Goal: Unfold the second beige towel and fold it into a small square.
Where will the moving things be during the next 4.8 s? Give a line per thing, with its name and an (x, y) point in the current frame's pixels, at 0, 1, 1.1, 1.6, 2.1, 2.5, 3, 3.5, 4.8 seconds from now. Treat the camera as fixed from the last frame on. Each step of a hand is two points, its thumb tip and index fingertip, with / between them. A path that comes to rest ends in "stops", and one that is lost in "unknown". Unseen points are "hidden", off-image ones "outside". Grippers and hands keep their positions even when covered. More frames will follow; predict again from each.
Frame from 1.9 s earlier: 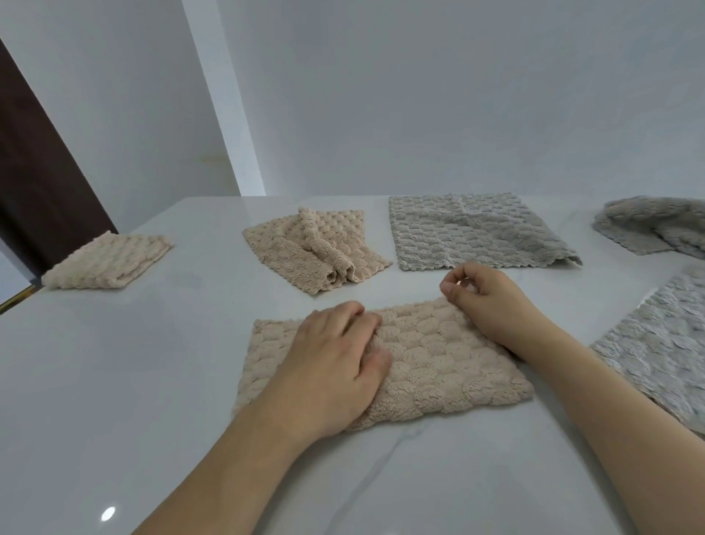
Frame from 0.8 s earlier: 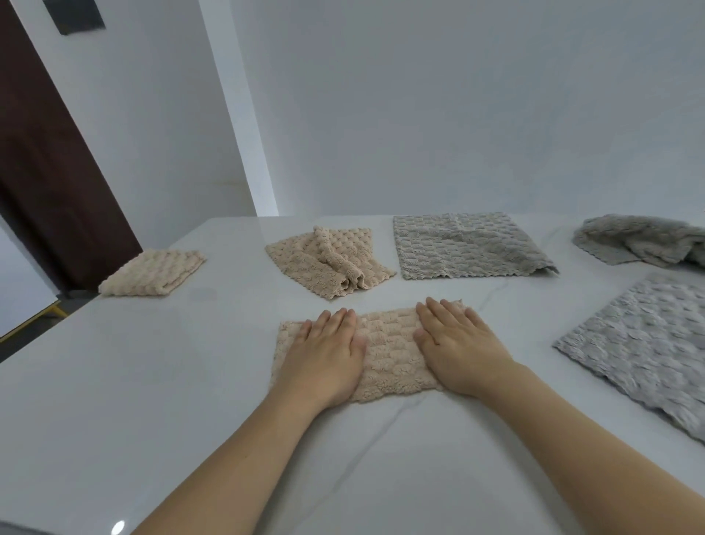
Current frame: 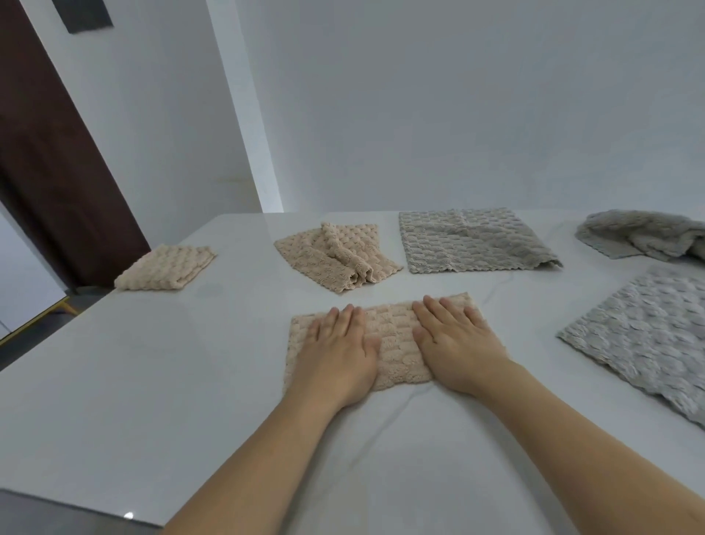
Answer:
beige textured towel: (394, 341) (394, 341) (394, 341) (394, 341) (394, 341) (394, 341) (394, 341) (394, 341) (381, 388)
left hand: (371, 330)/(357, 301) (318, 331)/(304, 304) (343, 312)/(331, 282) (362, 332)/(351, 304) (380, 327)/(370, 299) (323, 332)/(314, 306) (350, 333)/(340, 306) (374, 337)/(365, 306) (310, 423)/(343, 407)
right hand: (419, 323)/(417, 296) (444, 322)/(445, 294) (432, 310)/(432, 281) (424, 321)/(423, 295) (413, 319)/(415, 295) (420, 318)/(418, 293) (448, 319)/(449, 295) (411, 322)/(414, 297) (391, 351)/(399, 347)

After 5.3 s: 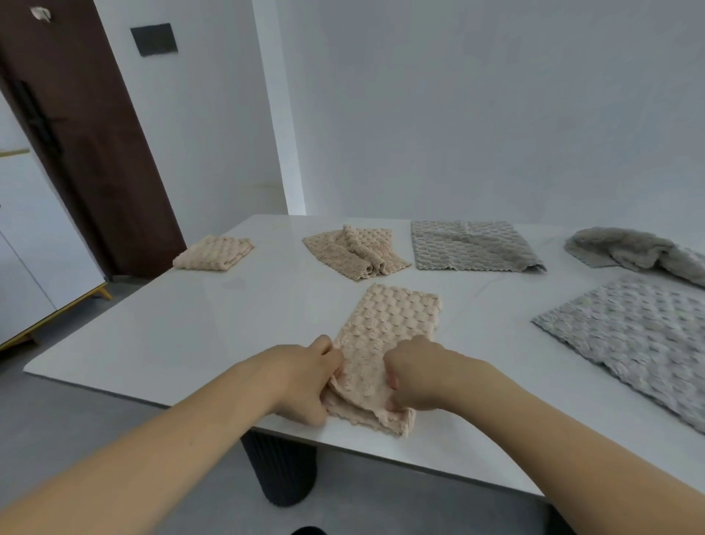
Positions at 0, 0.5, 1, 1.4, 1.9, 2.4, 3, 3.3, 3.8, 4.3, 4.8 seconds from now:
beige textured towel: (381, 347) (374, 349) (374, 342) (378, 315) (380, 313) (375, 312) (388, 300) (388, 301) (389, 302) (390, 291) (388, 291)
left hand: (318, 403)/(331, 376) (312, 414)/(322, 388) (322, 343)/(316, 354) (338, 286)/(349, 291) (360, 288)/(357, 297) (367, 283)/(359, 288) (374, 296)/(372, 299) (369, 300)/(373, 297) (369, 301)/(354, 299) (431, 326)/(409, 318) (409, 330)/(412, 320)
right hand: (388, 395)/(400, 390) (382, 448)/(393, 409) (398, 354)/(408, 359) (396, 294)/(406, 305) (392, 286)/(396, 293) (377, 293)/(401, 297) (395, 283)/(411, 285) stops

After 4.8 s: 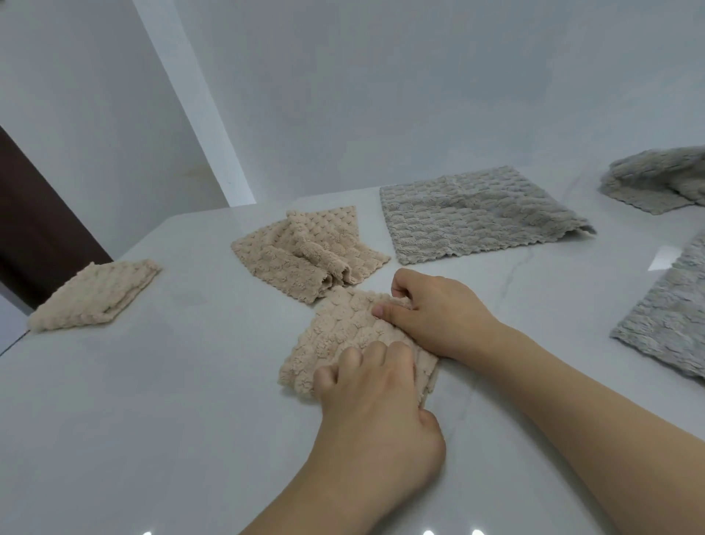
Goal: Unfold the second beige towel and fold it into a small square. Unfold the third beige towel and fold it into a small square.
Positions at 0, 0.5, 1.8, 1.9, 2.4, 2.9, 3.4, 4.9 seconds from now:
beige textured towel: (358, 341) (357, 344) (351, 337) (345, 335) (318, 360) outside outside outside
left hand: (410, 406)/(410, 379) (411, 411)/(416, 386) (299, 278)/(300, 301) (291, 280)/(290, 298) (283, 300)/(273, 316) (117, 397)/(110, 423) (81, 465)/(74, 495) (305, 280)/(303, 278)
right hand: (372, 301)/(400, 298) (371, 300)/(400, 297) (379, 253)/(384, 263) (371, 272)/(377, 278) (352, 287)/(363, 289) (204, 389)/(234, 392) (188, 455)/(222, 446) (346, 273)/(352, 270)

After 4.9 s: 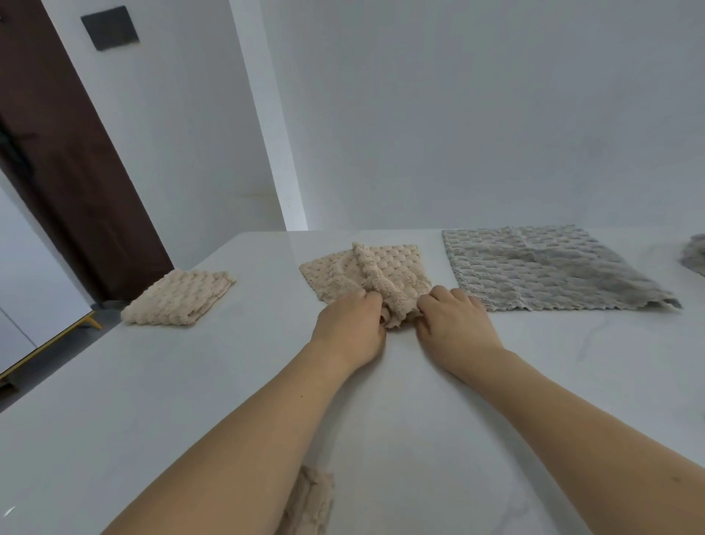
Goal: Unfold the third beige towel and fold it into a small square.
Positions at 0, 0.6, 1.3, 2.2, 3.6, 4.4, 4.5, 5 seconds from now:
beige textured towel: (371, 281) (421, 275) outside (527, 470) stops
left hand: (378, 314)/(375, 311) (316, 198)/(318, 209) (390, 379)/(393, 394) (452, 342)/(441, 314) (469, 358)/(452, 324) (489, 462)/(464, 395) (466, 464)/(443, 400) outside/(450, 458)
right hand: (418, 313)/(422, 309) (546, 183)/(551, 199) (609, 381)/(597, 388) (498, 348)/(493, 322) (490, 352)/(479, 317) (566, 459)/(552, 395) (611, 464)/(596, 399) outside/(629, 447)

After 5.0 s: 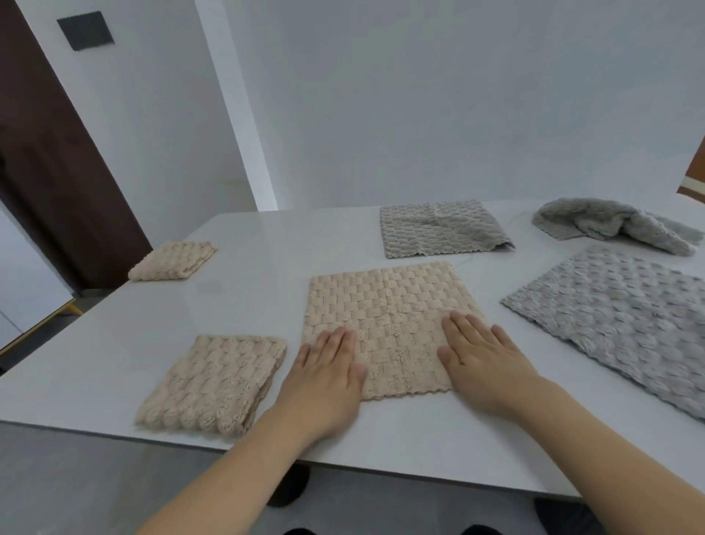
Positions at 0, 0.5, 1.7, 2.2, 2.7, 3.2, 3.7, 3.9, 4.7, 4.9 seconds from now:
left hand: (360, 360)/(350, 324) (363, 263)/(358, 247) (372, 315)/(365, 291) (374, 336)/(364, 308) (352, 271)/(345, 251) (372, 279)/(367, 263) (354, 275)/(341, 259) (376, 288)/(370, 269) (377, 315)/(367, 290) (361, 313)/(350, 291)
right hand: (443, 342)/(446, 312) (398, 264)/(398, 244) (396, 310)/(396, 287) (410, 332)/(413, 303) (408, 279)/(411, 252) (393, 280)/(393, 262) (417, 274)/(421, 255) (396, 287)/(398, 268) (405, 305)/(408, 282) (424, 303)/(428, 281)

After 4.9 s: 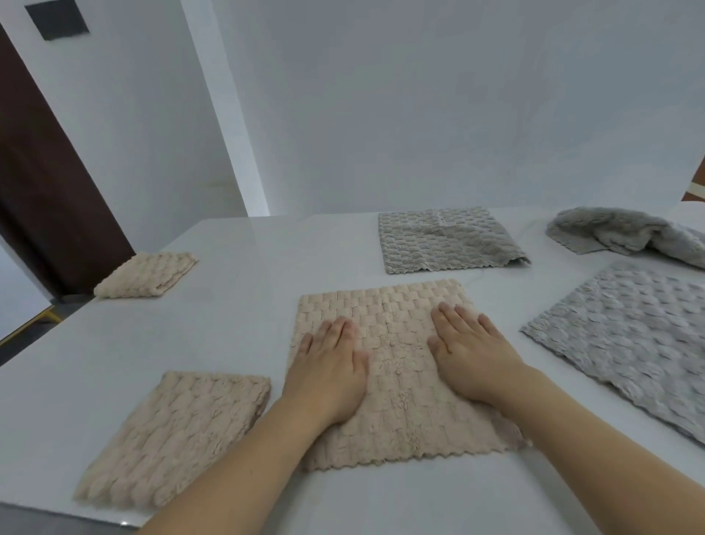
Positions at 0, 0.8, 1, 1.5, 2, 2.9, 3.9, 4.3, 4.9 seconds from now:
beige textured towel: (397, 366) (397, 376) (401, 372) (416, 377) (389, 349) (403, 351) (417, 343) stops
left hand: (360, 344)/(346, 315) (352, 436)/(364, 432) (345, 422)/(360, 427) (364, 355)/(348, 380) (345, 317)/(343, 311) (367, 299)/(365, 291) (393, 348)/(373, 315) (411, 334)/(392, 304) (415, 344)/(396, 310)
right hand: (433, 332)/(436, 303) (415, 471)/(412, 420) (456, 437)/(434, 417) (474, 326)/(478, 332) (436, 292)/(429, 281) (425, 296)/(416, 277) (444, 309)/(446, 285) (418, 315)/(414, 292) (429, 313)/(429, 289)

